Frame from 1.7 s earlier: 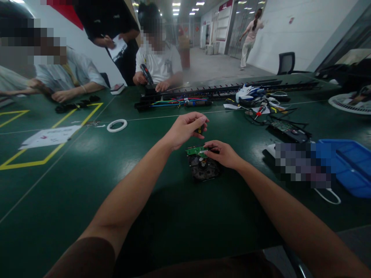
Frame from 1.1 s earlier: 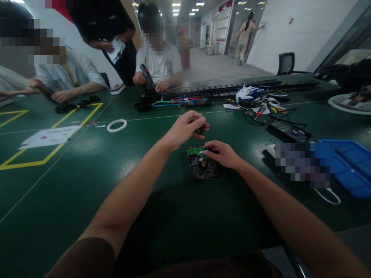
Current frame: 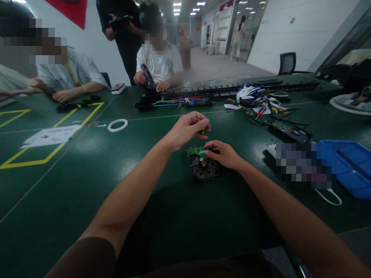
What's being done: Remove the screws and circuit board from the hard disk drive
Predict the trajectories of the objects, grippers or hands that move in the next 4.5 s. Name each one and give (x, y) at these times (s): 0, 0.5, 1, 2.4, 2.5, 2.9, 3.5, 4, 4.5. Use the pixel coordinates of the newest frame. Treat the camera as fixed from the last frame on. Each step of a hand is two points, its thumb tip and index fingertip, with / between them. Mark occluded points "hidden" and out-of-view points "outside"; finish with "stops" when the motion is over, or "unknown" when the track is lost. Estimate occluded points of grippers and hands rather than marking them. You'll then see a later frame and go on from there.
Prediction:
left hand: (210, 121)/(207, 123) (204, 118)/(208, 118) (210, 120)/(210, 121) (206, 120)/(211, 118) stops

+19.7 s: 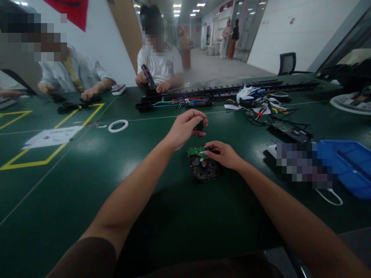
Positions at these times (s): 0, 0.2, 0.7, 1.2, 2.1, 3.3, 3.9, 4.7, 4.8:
left hand: (203, 116)/(205, 117) (204, 117)/(207, 118) (208, 119)/(209, 120) (205, 120)/(209, 116) (209, 120)/(211, 120) (207, 120)/(208, 117) (209, 120)/(210, 120) (204, 119)/(206, 118) (204, 119)/(207, 119)

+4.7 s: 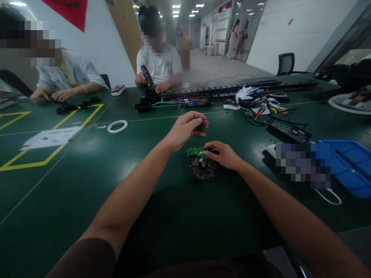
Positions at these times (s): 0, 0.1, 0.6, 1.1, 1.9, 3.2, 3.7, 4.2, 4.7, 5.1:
left hand: (204, 120)/(206, 119) (204, 120)/(207, 119) (207, 120)/(210, 121) (205, 120)/(207, 121) (207, 120)/(208, 121) (204, 120)/(208, 122) (204, 119)/(209, 121) (207, 119)/(211, 121) (205, 118)/(209, 121) (211, 123)/(209, 123)

